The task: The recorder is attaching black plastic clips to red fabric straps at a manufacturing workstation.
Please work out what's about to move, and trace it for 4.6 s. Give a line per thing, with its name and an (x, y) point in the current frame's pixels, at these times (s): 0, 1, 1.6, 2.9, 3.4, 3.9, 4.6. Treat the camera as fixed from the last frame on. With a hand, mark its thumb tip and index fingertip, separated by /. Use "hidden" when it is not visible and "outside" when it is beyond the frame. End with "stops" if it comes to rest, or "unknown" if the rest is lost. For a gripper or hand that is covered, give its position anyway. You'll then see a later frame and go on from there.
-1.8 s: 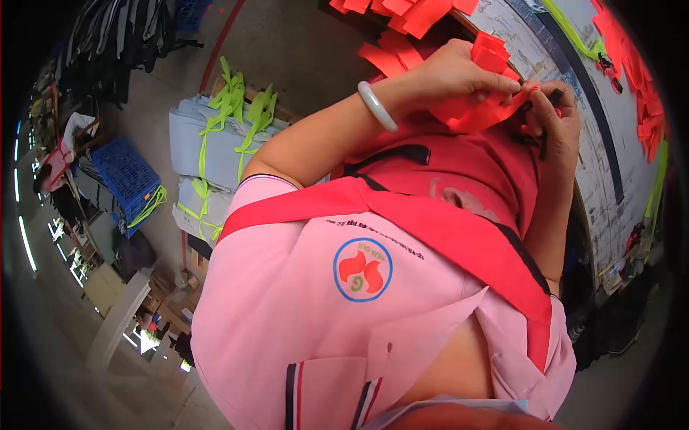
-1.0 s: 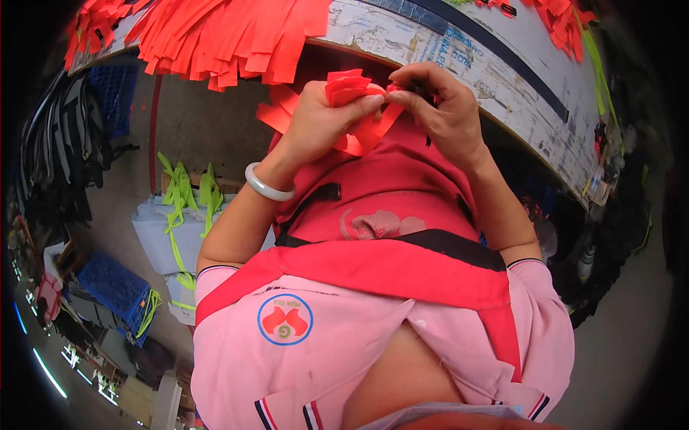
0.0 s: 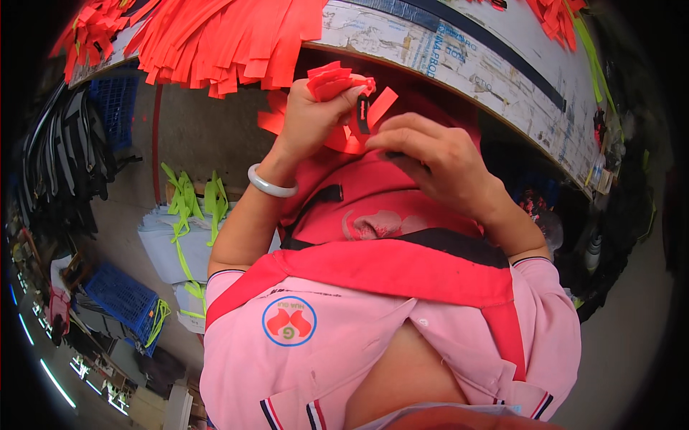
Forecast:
handful of black plastic clips: (401, 160) (410, 117) (410, 115) (403, 117) stops
red fabric strap: (378, 110) (367, 131) (368, 134) (358, 139) stops
black plastic clip: (363, 114) (348, 123) (348, 125) (337, 114) (347, 124) (327, 101) (333, 98)
left hand: (364, 91)/(370, 86) (353, 98)/(361, 92) (354, 101)/(363, 98) (344, 98)/(355, 98) (350, 109)/(357, 107) (343, 98)/(352, 94) (355, 109)/(357, 109)
right hand: (394, 154)/(382, 137) (378, 108)/(382, 109) (380, 110)/(387, 112) (373, 107)/(377, 109) (375, 120)/(380, 119) (371, 104)/(377, 106) (370, 111)/(376, 112)

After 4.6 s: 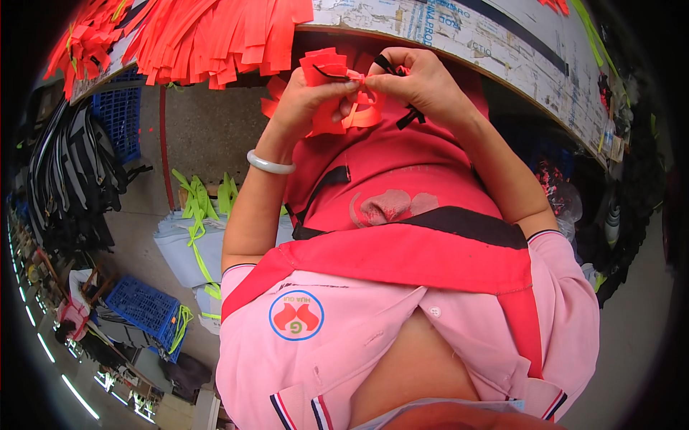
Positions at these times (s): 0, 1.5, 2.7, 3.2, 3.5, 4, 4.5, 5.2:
bundle of red fabric straps: (322, 68) (334, 83) (343, 77) (328, 61) (331, 67) (286, 69) (286, 51) (312, 62)
handful of black plastic clips: (399, 86) (397, 80) (405, 77) (401, 74) (380, 96) outside hidden hidden
red fabric strap: (365, 113) (363, 103) (369, 94) (365, 97) (372, 82) outside outside hidden
black plastic clip: (331, 73) (343, 100) (345, 91) (353, 98) (351, 114) outside hidden hidden
left hand: (354, 81)/(356, 82) (370, 91)/(373, 80) (371, 82)/(377, 71) (365, 71)/(364, 67) (367, 70)/(362, 67) (332, 64)/(335, 63) (323, 45)/(328, 42) (343, 83)/(345, 57)
right hand: (369, 82)/(376, 84) (367, 84)/(371, 70) (372, 79)/(376, 70) (372, 84)/(376, 75) (357, 99)/(355, 90) outside (298, 22)/(303, 20) (327, 66)/(326, 52)

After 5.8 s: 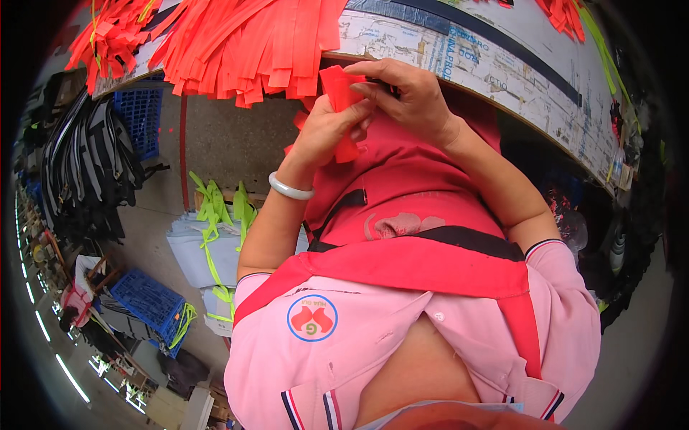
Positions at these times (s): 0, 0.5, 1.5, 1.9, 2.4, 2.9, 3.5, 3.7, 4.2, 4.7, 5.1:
bundle of red fabric straps: (340, 92) (327, 86) (334, 92) (324, 96) (336, 97) (353, 98) (330, 102) (357, 119) (333, 103) (351, 114) (348, 110)
handful of black plastic clips: (394, 91) (387, 102) (393, 94) (393, 94) (391, 106) (388, 106) (432, 131) (427, 130) (430, 138) (420, 143) (417, 146)
red fabric strap: hidden (342, 122) (348, 122) (349, 136) (352, 142) (358, 140) (355, 135) (371, 145) (358, 136) (364, 144) (362, 145)
black plastic clip: hidden hidden hidden hidden hidden hidden (382, 95) (391, 105) (402, 123) (399, 128) (389, 134)
left hand: (369, 102)/(367, 107) (354, 95)/(354, 98) (367, 115)/(370, 109) (362, 104)/(362, 97) (365, 103)/(366, 105) (375, 98)/(376, 98) (367, 100)/(364, 98) (383, 121)/(382, 119) (365, 103)/(368, 94) (375, 112)/(377, 108) (373, 111)/(375, 105)
right hand: (362, 90)/(352, 73) (363, 97)/(353, 86) (366, 90)/(365, 88) (371, 96)/(375, 94) (378, 111)/(379, 108) (376, 108)/(376, 115) (400, 89)/(384, 89) (400, 84)/(384, 80) (393, 100)/(380, 96) (388, 103)/(376, 100) (385, 103)/(384, 106)

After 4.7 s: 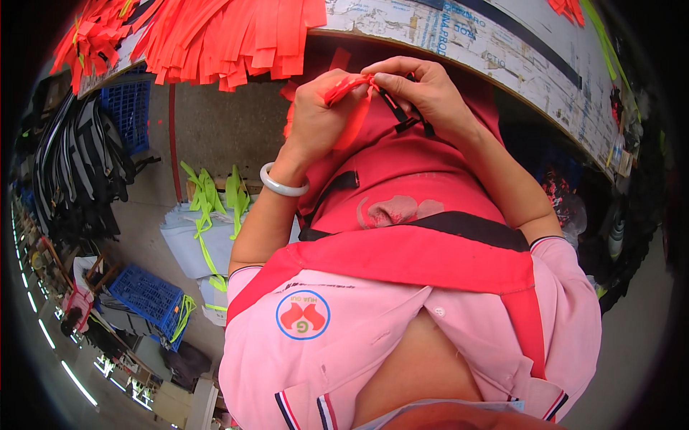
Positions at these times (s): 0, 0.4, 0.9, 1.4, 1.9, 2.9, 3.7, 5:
bundle of red fabric straps: (339, 91) (336, 88) (313, 76) (315, 76) (319, 72) (335, 84) (337, 91) (334, 72)
handful of black plastic clips: (415, 120) (411, 124) (423, 118) (420, 126) (408, 122) (410, 92) (402, 94) (382, 107)
red fabric strap: (354, 123) (352, 123) (386, 85) (372, 101) (376, 107) (369, 113) (361, 113) (372, 93)
black plastic clip: (391, 104) (381, 112) (377, 106) (361, 115) (359, 105) hidden hidden hidden
left hand: (365, 89)/(367, 84) (363, 88)/(365, 82) (354, 79)/(362, 74) (352, 84)/(362, 78) (354, 80)/(360, 73) (367, 89)/(373, 79) (364, 91)/(367, 89) (366, 76)/(367, 74)
right hand: (379, 78)/(366, 75) (376, 79)/(375, 82) (386, 75)/(381, 74) (377, 90)/(381, 90) (376, 80)/(373, 82) (367, 91)/(373, 79) (364, 94)/(368, 83) (360, 116)/(359, 110)

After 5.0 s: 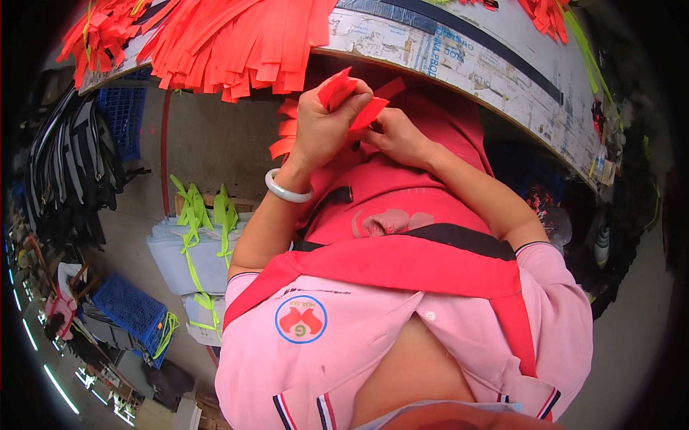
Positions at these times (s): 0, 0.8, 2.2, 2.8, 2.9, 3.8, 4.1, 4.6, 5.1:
bundle of red fabric straps: (337, 90) (308, 87) (318, 90) (350, 94) (362, 101) (376, 107) (344, 86) (352, 108) (340, 91)
handful of black plastic clips: (377, 127) (376, 51) (422, 115) (404, 109) (413, 136) (423, 140) (427, 141) (418, 141) (419, 131)
red fabric strap: (369, 113) (319, 16) hidden hidden hidden hidden hidden hidden hidden
red fabric strap: hidden hidden (364, 103) (366, 135) (375, 129) (361, 128) (356, 128) (358, 136) (361, 128)
black plastic clip: hidden hidden hidden hidden hidden (392, 115) (385, 102) (390, 121) (385, 123)
left hand: (366, 96)/(367, 94) (346, 99)/(338, 82) (322, 81)/(339, 84) (370, 108)/(369, 110) (382, 106)/(378, 105) (389, 112)/(392, 105) (364, 94)/(366, 94) (373, 112)/(379, 103) (368, 104)/(363, 93)
right hand: (356, 134)/(355, 129) (339, 55)/(334, 49) (397, 79)/(392, 82) (383, 106)/(382, 109) (388, 109)/(383, 112) (382, 124)/(361, 99) (388, 106)/(375, 98) (381, 102)/(375, 106) (379, 104)/(371, 105)

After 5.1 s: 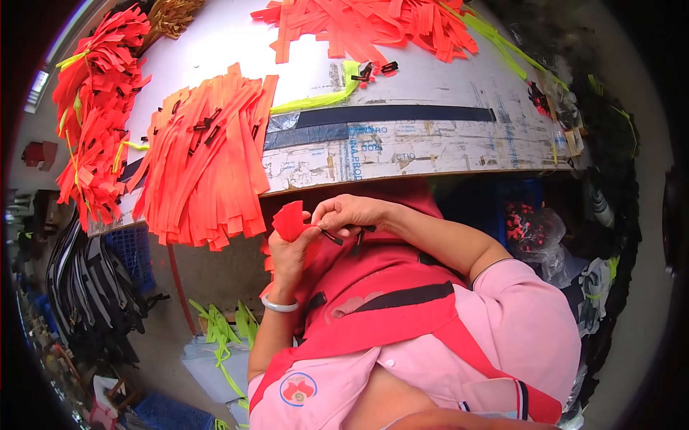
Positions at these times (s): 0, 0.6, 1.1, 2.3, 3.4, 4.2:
bundle of red fabric straps: (290, 223) (295, 212) (291, 214) (280, 217) (295, 225) (304, 228)
handful of black plastic clips: (362, 231) (363, 215) (355, 231) (354, 233) (346, 238) (341, 233)
red fabric strap: (316, 246) (317, 237) (316, 241) (312, 216) (309, 253) (317, 249)
black plastic clip: (332, 236) (330, 205) (330, 226) (322, 229) (325, 234) (334, 242)
left hand: (314, 225)/(308, 216) (313, 212)/(318, 210) (313, 219)/(314, 212) (301, 219)/(304, 211) (312, 227)/(313, 218) (318, 231)/(320, 217)
right hand: (321, 224)/(317, 225) (331, 194)/(318, 197) (320, 204)/(319, 209) (322, 199)/(321, 202) (314, 218)/(312, 213) (319, 230)/(319, 221)

